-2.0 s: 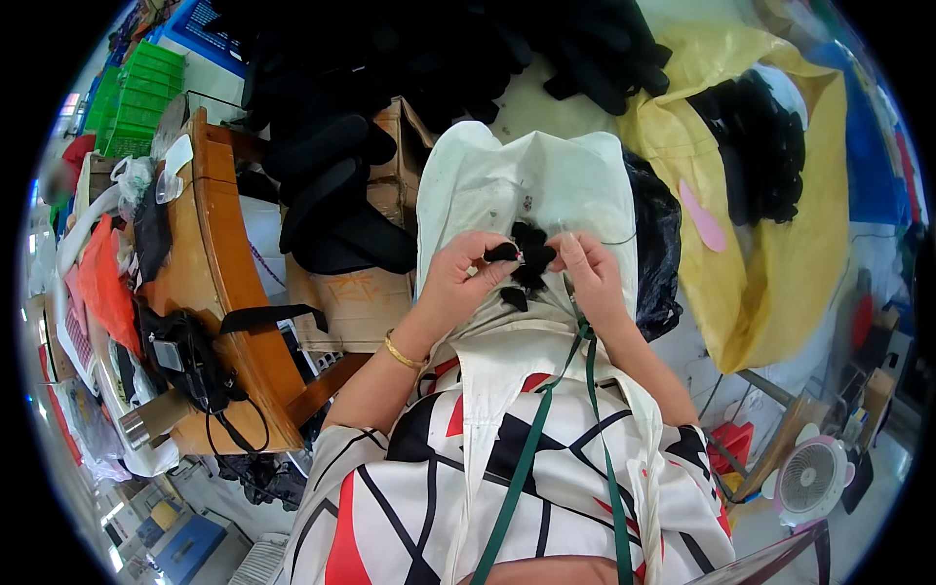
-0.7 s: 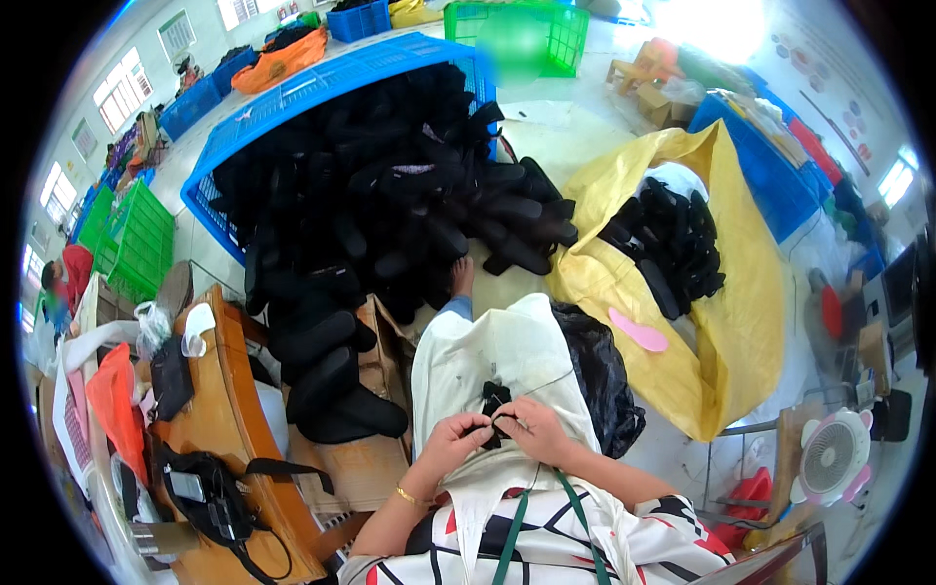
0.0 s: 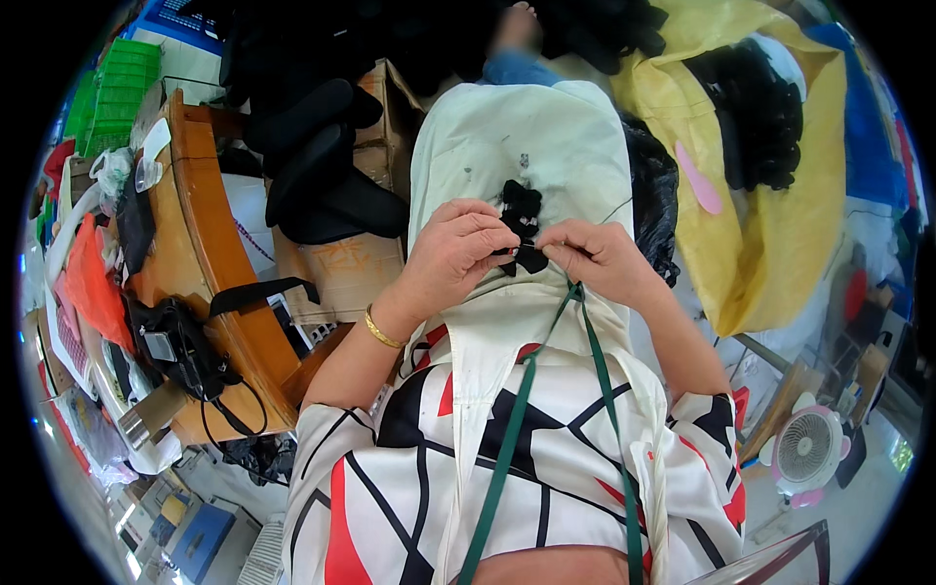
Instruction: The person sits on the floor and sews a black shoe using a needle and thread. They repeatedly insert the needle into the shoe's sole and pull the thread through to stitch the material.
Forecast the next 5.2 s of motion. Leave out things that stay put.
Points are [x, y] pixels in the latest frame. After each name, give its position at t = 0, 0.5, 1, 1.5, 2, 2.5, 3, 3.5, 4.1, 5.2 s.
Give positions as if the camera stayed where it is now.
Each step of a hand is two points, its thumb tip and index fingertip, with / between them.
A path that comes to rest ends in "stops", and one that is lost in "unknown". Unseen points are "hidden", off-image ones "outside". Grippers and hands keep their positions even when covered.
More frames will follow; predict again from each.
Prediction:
black fabric bow with pink bead: [521, 250] [524, 247] [524, 260] [526, 265] [516, 247] [498, 234] [481, 221] [533, 184] [555, 190] [562, 150]
sewing needle with black thread: [531, 246] [528, 245] [525, 256] [528, 261] [534, 227] [518, 234] [824, 242] hidden hidden hidden
left hand: [504, 257]/[513, 239] [507, 252]/[517, 235] [516, 263]/[522, 248] [518, 268]/[524, 251] [512, 259]/[514, 247] [517, 251]/[515, 245] [472, 223]/[467, 220] [476, 142]/[473, 138] [292, 43]/[296, 35] [509, 199]/[521, 212]
right hand: [551, 251]/[544, 245] [555, 249]/[540, 242] [542, 256]/[533, 252] [540, 262]/[530, 254] [541, 237]/[539, 227] [521, 248]/[528, 247] [840, 249]/[831, 257] [545, 193]/[547, 182] [562, 200]/[565, 199] [574, 168]/[579, 163]

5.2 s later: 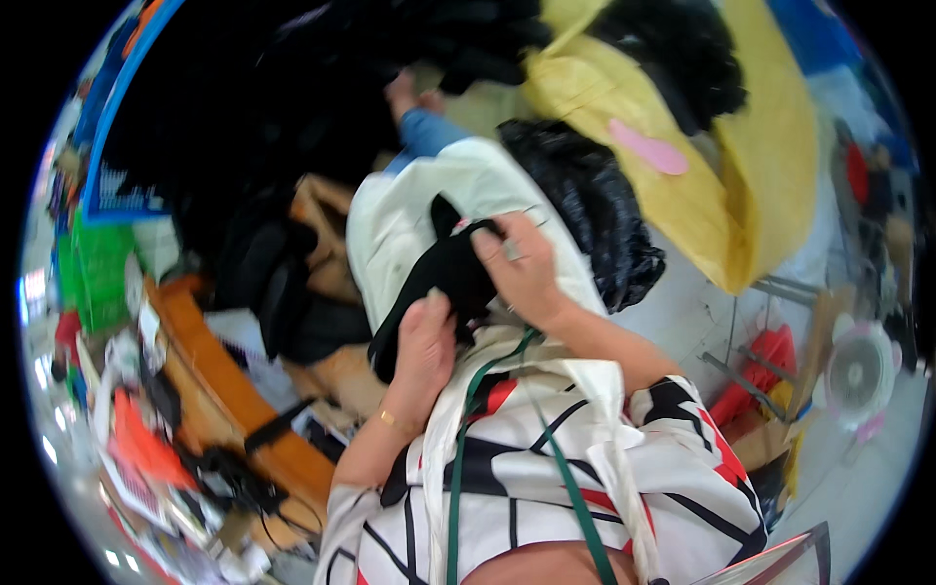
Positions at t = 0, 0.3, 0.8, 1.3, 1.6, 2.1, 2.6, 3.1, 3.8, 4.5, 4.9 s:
black fabric bow with pink bead: [462, 224] hidden hidden hidden hidden hidden hidden hidden hidden hidden [448, 258]
black cloth shoe: [436, 290] [437, 290] [438, 292] [438, 284] [436, 284] [436, 284] [437, 283] [437, 284] [435, 285] [407, 250] [453, 260]
sewing needle with black thread: hidden hidden [589, 246] [625, 258] [469, 271] [470, 274] [470, 275] [466, 271] [453, 259] [471, 225] [571, 219]
left hand: [436, 290]/[455, 295] [460, 279]/[459, 274] [473, 290]/[476, 280] [454, 273]/[455, 260] [456, 269]/[452, 258] [456, 272]/[454, 260] [452, 268]/[453, 260] [454, 267]/[452, 263] [458, 270]/[461, 265] [458, 285]/[437, 283] [463, 258]/[455, 257]
right hand: [480, 236]/[485, 226] [470, 322]/[475, 306] [604, 227]/[600, 226] [634, 233]/[629, 229] [484, 282]/[478, 279] [484, 286]/[478, 286] [480, 284]/[479, 280] [474, 280]/[475, 272] [469, 274]/[472, 268] [472, 216]/[469, 223] [575, 203]/[573, 213]

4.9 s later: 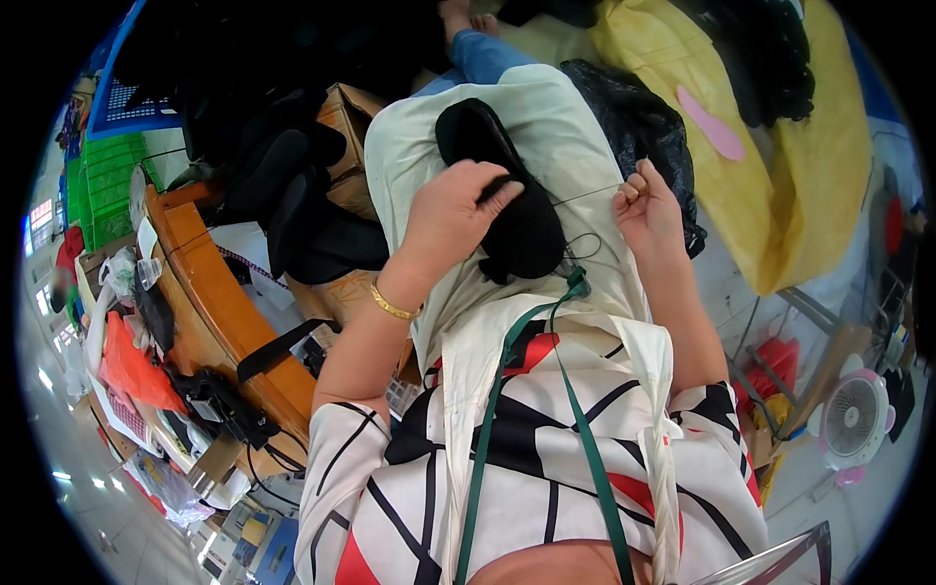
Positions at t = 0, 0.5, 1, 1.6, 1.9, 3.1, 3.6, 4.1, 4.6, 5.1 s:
black fabric bow with pink bead: [497, 187] [484, 194] [486, 301] [489, 242] [487, 244] hidden hidden [515, 251] [522, 244] [523, 248]
black cloth shoe: [503, 190] [507, 177] [490, 208] [494, 205] [493, 206] [490, 198] stops
sewing needle with black thread: [632, 175] [764, 201] [708, 188] [815, 243] [776, 203] [501, 241] [502, 241] [522, 253] [535, 249] [536, 257]
left hand: [515, 191]/[504, 187] [507, 193]/[495, 198] [505, 320]/[495, 305] [503, 250]/[484, 224] [498, 251]/[487, 243] unknown
right hand: [640, 160]/[636, 169] [781, 197]/[777, 203] [726, 182]/[723, 187] [828, 239]/[825, 240] [785, 200]/[786, 197] [520, 255]/[509, 244] [520, 255]/[509, 246] [527, 261]/[525, 256] [533, 257]/[524, 251] [542, 259]/[529, 231]

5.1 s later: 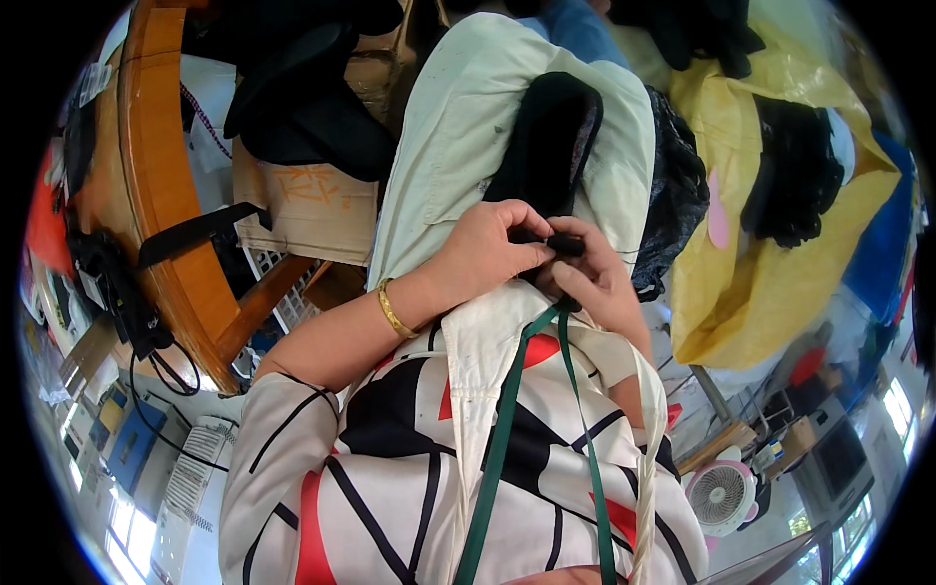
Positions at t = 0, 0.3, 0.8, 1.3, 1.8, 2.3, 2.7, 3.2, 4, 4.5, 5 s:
black fabric bow with pink bead: [547, 240] [548, 244] [533, 246] [530, 243] [521, 259] [520, 256] [522, 258] [522, 257] [514, 257] [522, 247] [531, 248]
sewing needle with black thread: [554, 254] [566, 242] [551, 244] [618, 209] [826, 330] [638, 227] [537, 234] [535, 234] [504, 223] [544, 178] [538, 210]
left hand: [549, 256]/[544, 239] [544, 257]/[547, 236] [529, 253]/[543, 238] [524, 253]/[531, 238] [509, 259]/[528, 246] [500, 257]/[526, 246] [502, 256]/[522, 250] [496, 257]/[522, 251] [489, 265]/[520, 251] [493, 255]/[519, 247] [510, 251]/[528, 243]
right hand: [562, 261]/[559, 225] [575, 248]/[575, 240] [558, 249]/[564, 250] [621, 224]/[607, 231] [837, 351]/[832, 357] [646, 235]/[643, 224] [561, 250]/[550, 240] [558, 252]/[548, 240] [525, 230]/[529, 217] [551, 177]/[543, 184] unknown

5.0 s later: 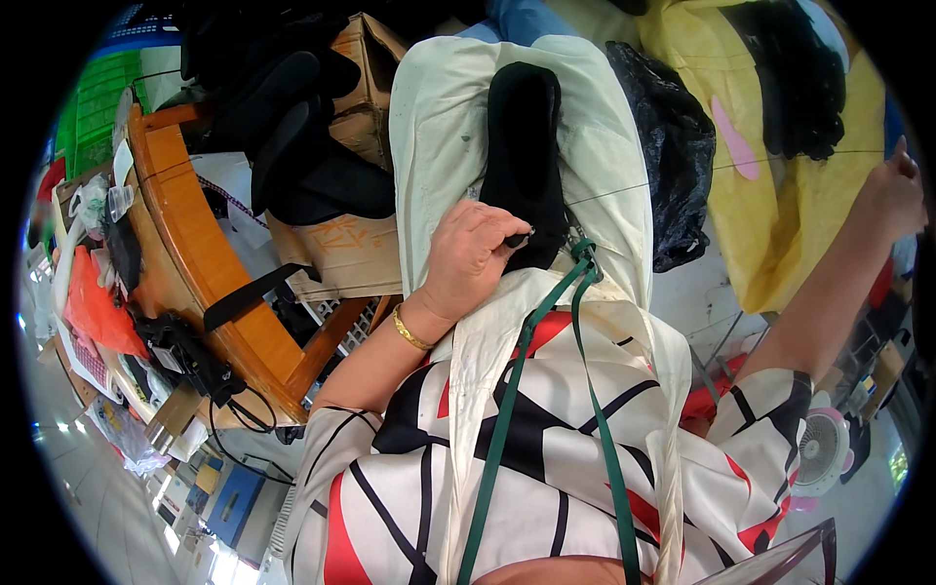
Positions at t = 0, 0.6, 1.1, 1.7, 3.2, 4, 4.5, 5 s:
black fabric bow with pink bead: [529, 234] [521, 229] [520, 230] [515, 224] [524, 230] [520, 225] [523, 217] [456, 205]
black cloth shoe: [524, 165] [524, 165] [524, 165] [524, 165] [524, 165] [524, 165] [517, 169] [493, 127]
sewing needle with black thread: [523, 197] [531, 231] [528, 231] [520, 224] [770, 128] [531, 187] [543, 147] [609, 196]
left hand: [514, 243]/[522, 230] [501, 239]/[510, 228] [501, 238]/[509, 229] [496, 241]/[503, 224] [505, 246]/[515, 227] [507, 238]/[512, 223] [515, 238]/[486, 224] [435, 198]/[409, 186]

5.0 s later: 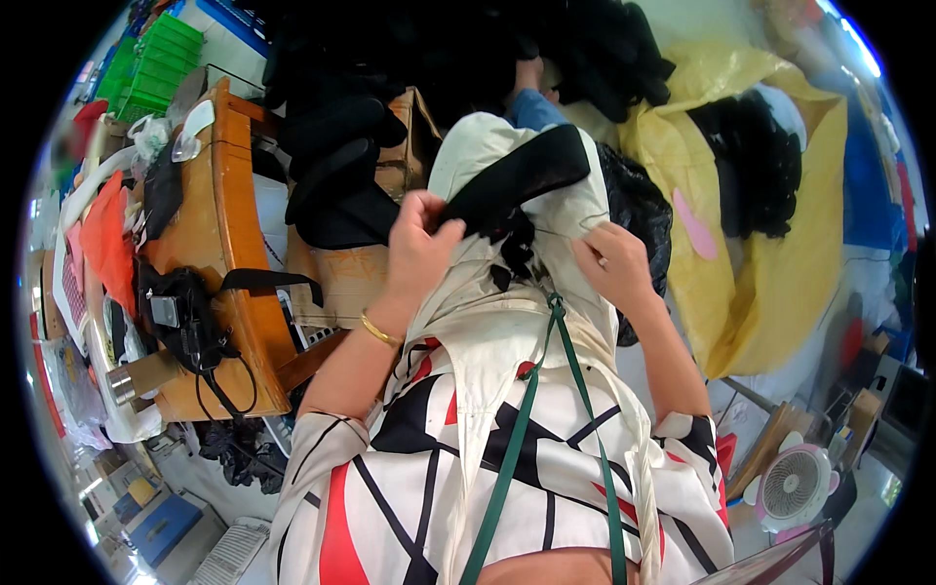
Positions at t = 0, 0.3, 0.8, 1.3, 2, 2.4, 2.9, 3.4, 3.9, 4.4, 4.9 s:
black fabric bow with pink bead: [478, 225] [444, 202] [472, 187] [490, 188] [489, 183] [487, 184] [488, 193] [483, 182] [476, 179] stops
black cloth shoe: [510, 178] [470, 232] [493, 234] [499, 218] [496, 216] [497, 214] [497, 222] [497, 218] [500, 216] [490, 219] [489, 219]
sewing needle with black thread: [585, 234] [674, 252] [603, 217] [504, 157] [522, 182] [536, 145] [502, 194] [659, 170] [573, 180] [484, 184] [485, 186]
left hand: [461, 221]/[443, 210] [447, 149]/[457, 146] [473, 173]/[448, 179] [482, 199]/[475, 186] [481, 180]/[476, 182] [488, 196]/[481, 172] [481, 191]/[477, 179] [491, 190]/[475, 174] [506, 169]/[474, 167] [474, 175]/[471, 184] [474, 175]/[472, 185]
right hand: [580, 242]/[591, 250] [667, 262]/[681, 278] [602, 222]/[604, 221] [499, 194]/[499, 179] [503, 199]/[524, 203] [531, 156]/[542, 163] [527, 187]/[521, 217] [653, 187]/[647, 181] [583, 181]/[576, 179] [499, 201]/[497, 200] [494, 200]/[497, 195]

